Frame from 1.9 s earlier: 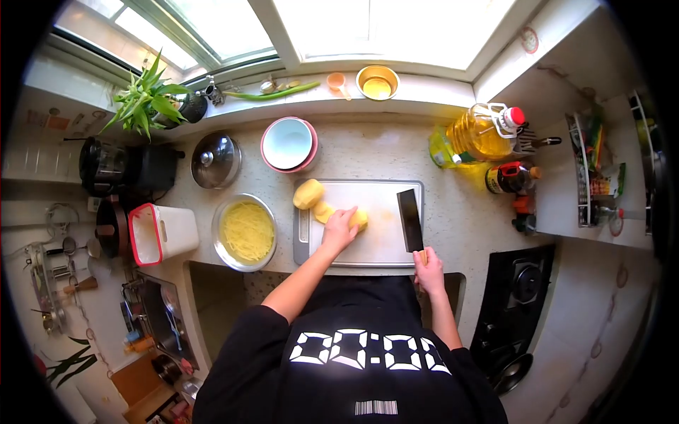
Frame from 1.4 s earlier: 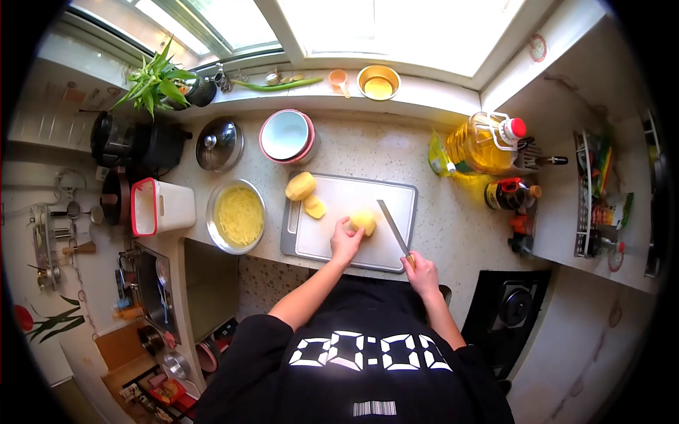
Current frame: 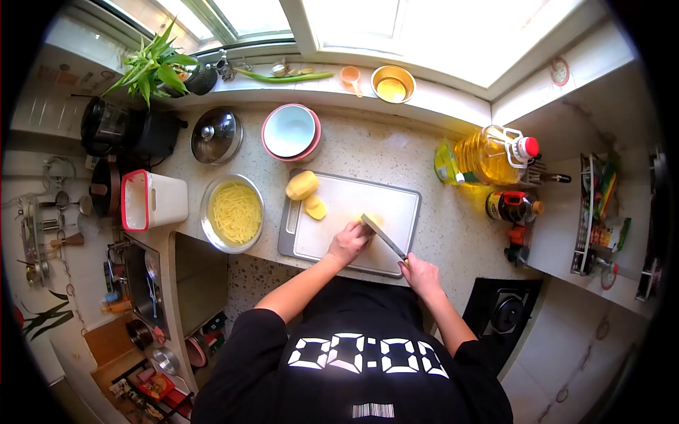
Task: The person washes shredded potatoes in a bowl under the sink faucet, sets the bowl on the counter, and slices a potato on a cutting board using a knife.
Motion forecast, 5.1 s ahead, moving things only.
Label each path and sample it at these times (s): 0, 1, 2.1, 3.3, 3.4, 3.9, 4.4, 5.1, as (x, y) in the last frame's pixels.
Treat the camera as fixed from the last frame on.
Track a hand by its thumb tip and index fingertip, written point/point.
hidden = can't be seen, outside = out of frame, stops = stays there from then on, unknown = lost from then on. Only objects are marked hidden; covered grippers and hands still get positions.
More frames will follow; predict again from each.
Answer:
right hand: (400, 264)/(411, 263) (390, 249)/(399, 247) (398, 263)/(407, 260) (397, 261)/(406, 259) (398, 262)/(408, 260) stops

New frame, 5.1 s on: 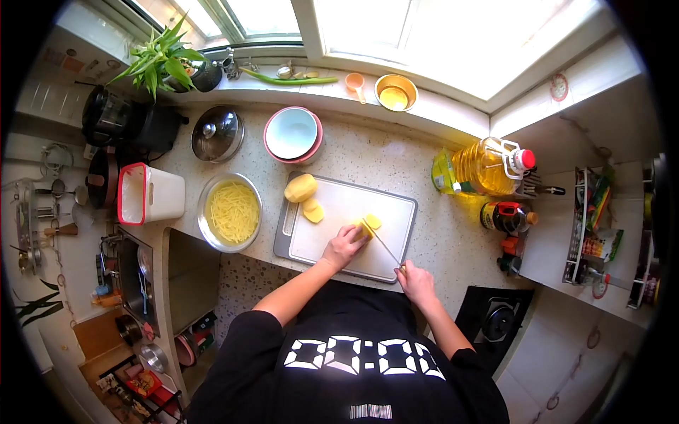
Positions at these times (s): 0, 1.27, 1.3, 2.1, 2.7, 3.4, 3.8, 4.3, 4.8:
kitchen cleaver: (382, 243) (372, 234) (373, 234) (377, 231) (380, 241) (374, 237) (370, 232) (375, 234) (377, 241)
right hand: (396, 272)/(405, 268) (385, 262)/(395, 259) (384, 261)/(394, 259) (387, 257)/(394, 256) (393, 269)/(402, 266) (385, 265)/(394, 262) (381, 259)/(390, 257) (385, 261)/(394, 259) (389, 269)/(398, 267)

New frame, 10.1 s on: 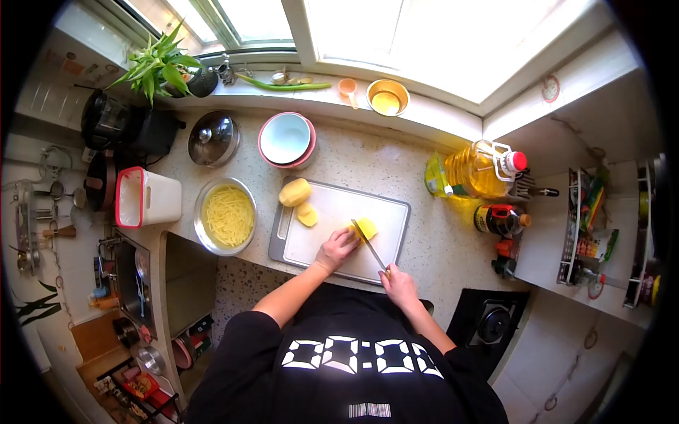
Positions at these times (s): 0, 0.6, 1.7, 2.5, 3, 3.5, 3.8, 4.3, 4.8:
right hand: (381, 274)/(389, 272) (372, 263)/(381, 262) (378, 271)/(387, 269) (378, 272)/(387, 270) (377, 270)/(385, 267) (379, 274)/(387, 272) (377, 275)/(386, 273) (374, 275)/(384, 275) (370, 266)/(378, 265)

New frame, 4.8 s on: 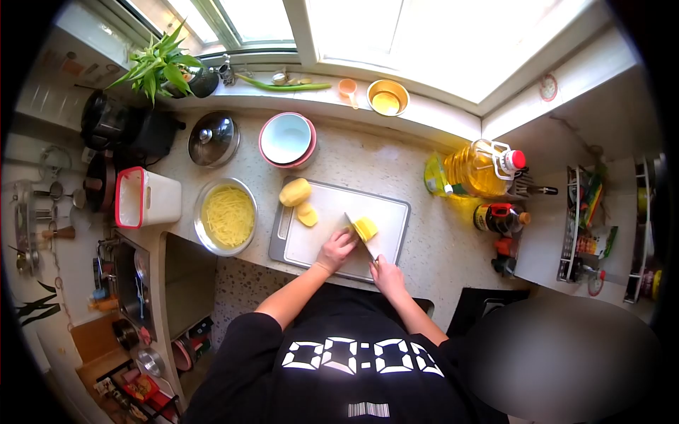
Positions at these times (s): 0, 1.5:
left hand: (353, 247)/(358, 238) (354, 237)/(344, 228)

